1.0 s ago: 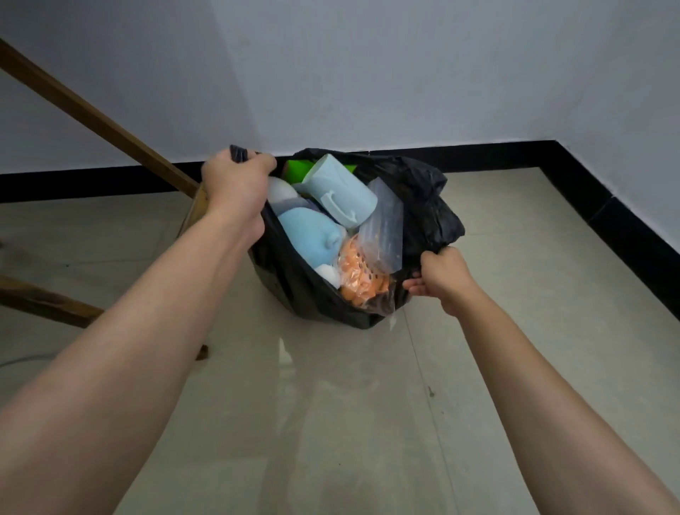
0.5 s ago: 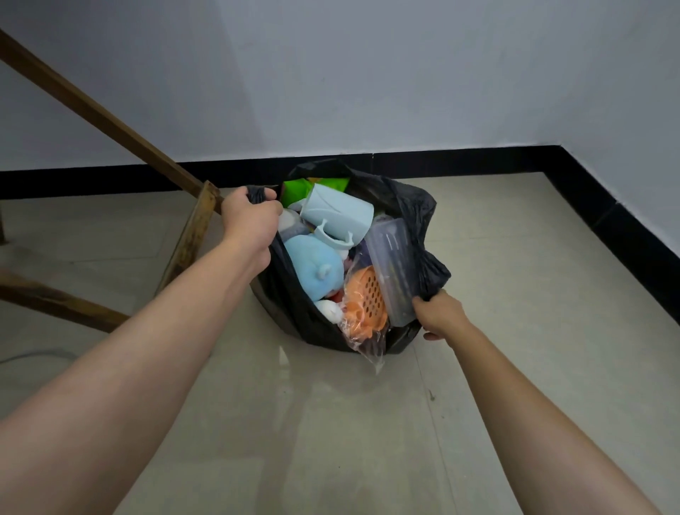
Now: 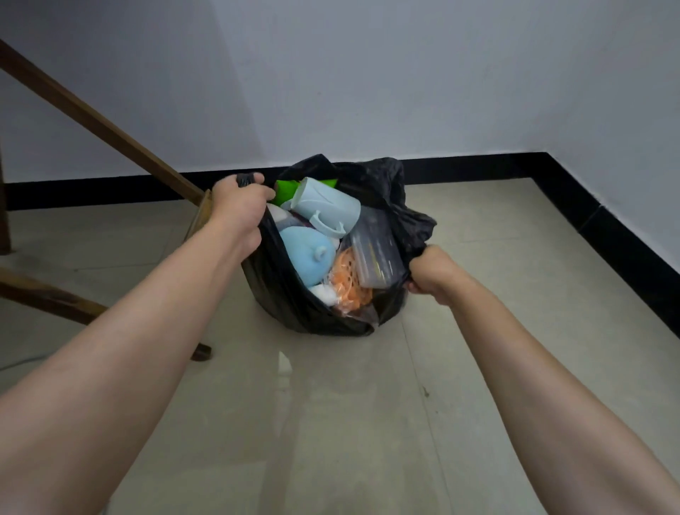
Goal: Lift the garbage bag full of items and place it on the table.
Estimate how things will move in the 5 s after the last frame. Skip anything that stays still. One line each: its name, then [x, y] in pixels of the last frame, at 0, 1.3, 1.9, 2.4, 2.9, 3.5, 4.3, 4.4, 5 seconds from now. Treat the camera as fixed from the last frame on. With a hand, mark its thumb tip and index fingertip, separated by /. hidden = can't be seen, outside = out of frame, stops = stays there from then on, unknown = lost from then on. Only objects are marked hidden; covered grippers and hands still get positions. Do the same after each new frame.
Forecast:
black garbage bag full of items: [335, 246] [321, 253] [324, 260] [325, 261] [316, 248] [317, 235] hidden hidden hidden
left hand: [271, 195]/[263, 179] [262, 193]/[269, 199] [267, 193]/[277, 198] [277, 203]/[272, 203] [265, 210]/[266, 217] [252, 200]/[256, 208] unknown
right hand: [416, 270]/[405, 269] [361, 244]/[374, 236] [357, 268]/[400, 253] [407, 265]/[409, 274] [379, 218]/[379, 213] [377, 207]/[385, 238] unknown

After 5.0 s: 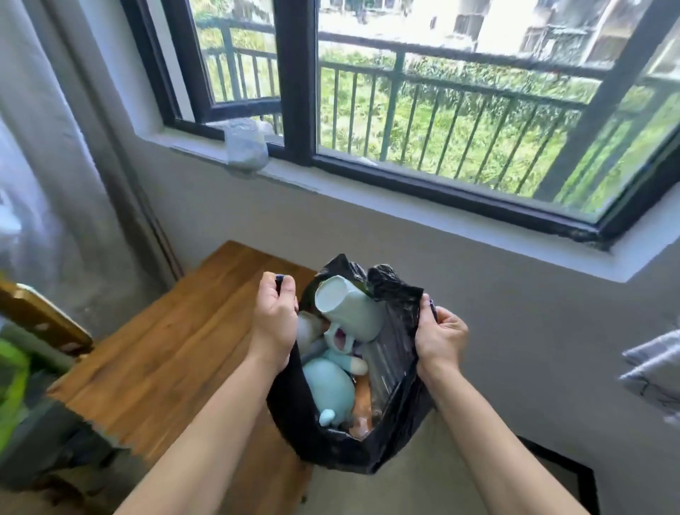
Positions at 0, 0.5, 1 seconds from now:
black garbage bag full of items: [351, 363] [309, 273] [311, 278]
left hand: [287, 277]/[292, 289] [268, 243]/[268, 253] [286, 262]/[276, 275]
right hand: [424, 295]/[428, 330] [355, 259]/[368, 270] [338, 269]/[354, 280]

